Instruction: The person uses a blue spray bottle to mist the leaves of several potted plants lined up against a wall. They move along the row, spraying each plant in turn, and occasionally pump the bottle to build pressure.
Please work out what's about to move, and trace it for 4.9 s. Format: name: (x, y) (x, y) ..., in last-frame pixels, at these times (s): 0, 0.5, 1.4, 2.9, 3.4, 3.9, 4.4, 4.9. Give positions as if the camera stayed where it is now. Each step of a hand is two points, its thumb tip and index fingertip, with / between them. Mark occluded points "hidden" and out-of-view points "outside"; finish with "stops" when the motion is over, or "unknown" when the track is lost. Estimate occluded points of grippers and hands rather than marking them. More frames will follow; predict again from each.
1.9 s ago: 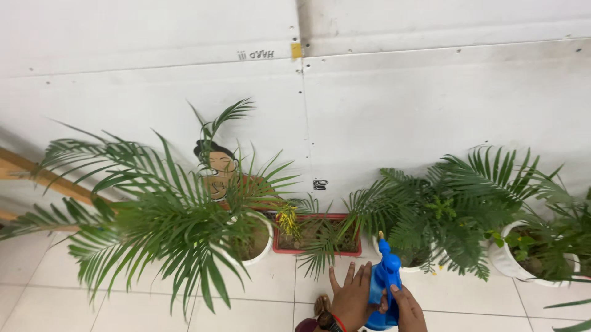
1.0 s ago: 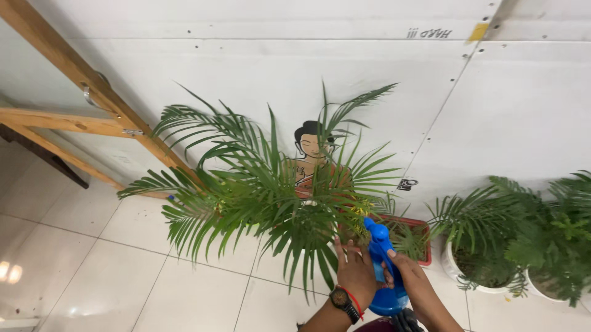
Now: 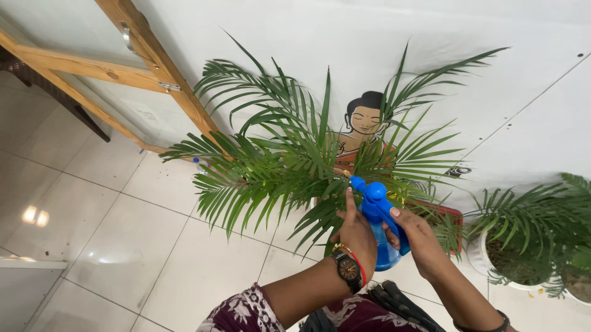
blue spray bottle: (380, 225) (380, 232) (365, 248) (433, 269) (498, 310) outside outside outside
left hand: (356, 242)/(350, 229) (351, 249)/(344, 237) (365, 270)/(340, 229) (436, 291)/(421, 252) (471, 328)/(480, 276) outside outside outside
right hand: (395, 212)/(386, 228) (393, 215)/(384, 233) (371, 233)/(369, 250) (431, 284)/(452, 270) (552, 327)/(579, 308) outside outside outside

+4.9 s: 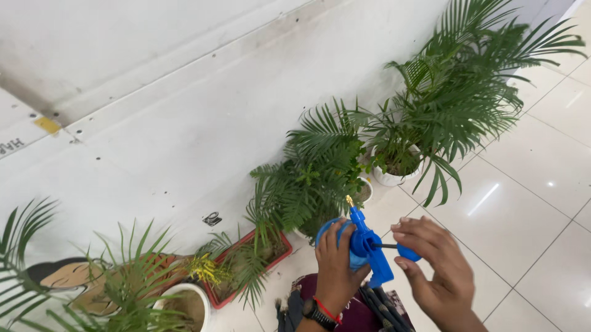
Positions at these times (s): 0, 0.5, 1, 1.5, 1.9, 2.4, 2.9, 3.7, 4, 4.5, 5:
blue spray bottle: (358, 243) (400, 205) (435, 166) (461, 161) (497, 154) (521, 144) (523, 113) (522, 86) (525, 75) (543, 68) (550, 70)
left hand: (369, 267)/(352, 225) (407, 222)/(389, 181) (437, 179)/(422, 139) (467, 172)/(441, 134) (503, 164)/(470, 134) (532, 155)/(495, 121) (536, 122)/(501, 95) (532, 91)/(504, 73) (537, 78)/(507, 66) (554, 71)/(523, 63) (558, 79)/(524, 66)
right hand: (393, 258)/(400, 239) (414, 221)/(411, 225) (449, 165)/(435, 176) (479, 145)/(463, 161) (511, 135)/(498, 152) (535, 131)/(522, 146) (535, 105)/(523, 119) (532, 76)/(526, 92) (532, 65)/(529, 81) (547, 57)/(547, 72) (557, 62)/(552, 78)

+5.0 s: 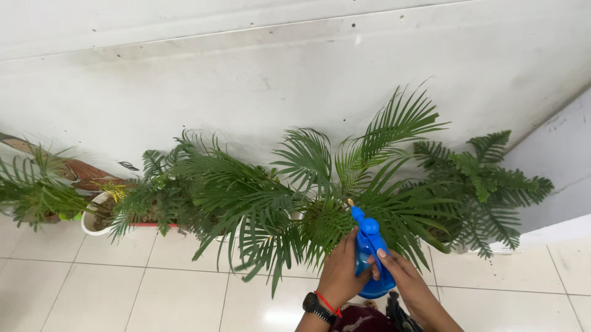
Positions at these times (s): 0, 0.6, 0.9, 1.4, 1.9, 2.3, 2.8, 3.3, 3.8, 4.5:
blue spray bottle: (372, 255) (377, 277) (393, 267) (473, 245) (492, 231) (463, 229) (430, 235) (412, 233) (366, 233) (310, 243)
left hand: (372, 272)/(354, 227) (378, 295)/(356, 250) (394, 286)/(370, 243) (475, 271)/(447, 222) (479, 247)/(469, 205) (459, 249)/(440, 212) (443, 255)/(409, 227) (426, 252)/(383, 229) (383, 250)/(328, 224) (323, 257)/(270, 239)
right hand: (383, 253)/(369, 265) (391, 272)/(378, 285) (408, 267)/(395, 278) (494, 239)/(474, 254) (500, 217)/(484, 225) (474, 218)/(460, 229) (436, 224)/(429, 238) (421, 225)/(415, 240) (375, 227)/(371, 240) (322, 233)/(317, 248)

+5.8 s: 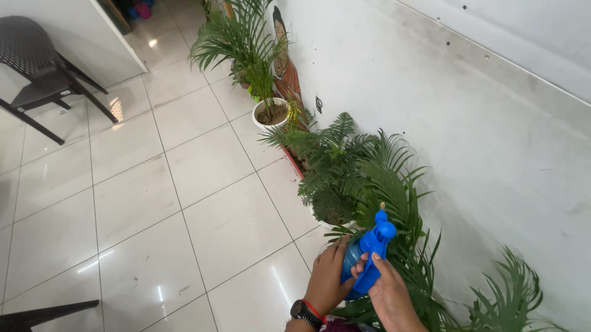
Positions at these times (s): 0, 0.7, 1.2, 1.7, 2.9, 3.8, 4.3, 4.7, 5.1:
blue spray bottle: (366, 256) (346, 221) (311, 193) (289, 164) (235, 59) (202, 46) (195, 31) (197, 20) (198, 21)
left hand: (355, 281)/(345, 237) (332, 239)/(332, 200) (296, 205)/(301, 171) (280, 176)/(280, 144) (235, 76)/(227, 50) (197, 61)/(196, 36) (191, 45)/(190, 21) (193, 36)/(192, 11) (195, 33)/(197, 11)
right hand: (378, 254)/(364, 257) (365, 220)/(349, 224) (327, 195)/(316, 196) (301, 164)/(292, 166) (236, 55)/(231, 64) (203, 45)/(198, 51) (196, 28)/(191, 34) (197, 16)/(192, 21) (202, 14)/(196, 20)

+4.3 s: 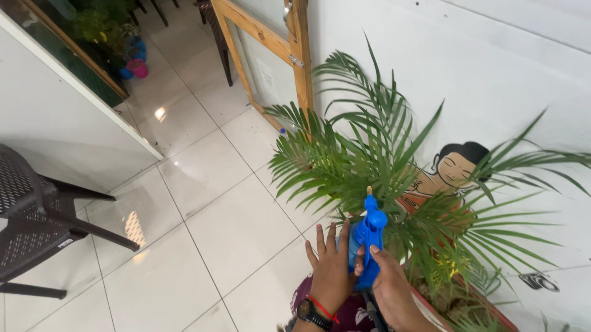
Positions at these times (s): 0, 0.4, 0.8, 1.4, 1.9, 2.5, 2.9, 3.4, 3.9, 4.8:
blue spray bottle: (366, 246) (354, 217) (343, 205) (307, 175) (296, 166) (312, 172) (320, 176) (328, 182) (329, 182) (332, 191)
left hand: (356, 269)/(344, 222) (344, 240)/(334, 194) (336, 223)/(330, 182) (302, 190)/(305, 155) (304, 189)/(309, 157) (319, 191)/(322, 158) (324, 199)/(331, 164) (331, 206)/(338, 168) (331, 206)/(340, 170) (324, 201)/(328, 164)
right hand: (374, 248)/(359, 254) (361, 215)/(348, 222) (355, 198)/(340, 205) (329, 163)/(337, 150) (325, 126)/(331, 109) (314, 152)/(317, 135) (327, 158)/(329, 141) (329, 168)/(331, 151) (333, 175)/(335, 156) (350, 204)/(337, 213)

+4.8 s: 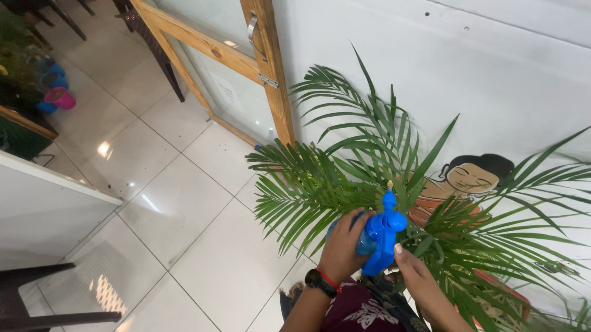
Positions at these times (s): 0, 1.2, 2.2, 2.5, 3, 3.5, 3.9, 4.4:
blue spray bottle: (377, 236) (389, 250) (359, 262) (362, 282) (382, 315) outside outside outside
left hand: (374, 253)/(372, 212) (384, 274)/(377, 227) (352, 287)/(357, 224) (349, 307)/(363, 243) outside/(382, 266) outside outside outside
right hand: (399, 247)/(382, 255) (408, 245)/(392, 259) (374, 264)/(351, 271) (373, 286)/(350, 291) (398, 326)/(371, 330) outside outside outside

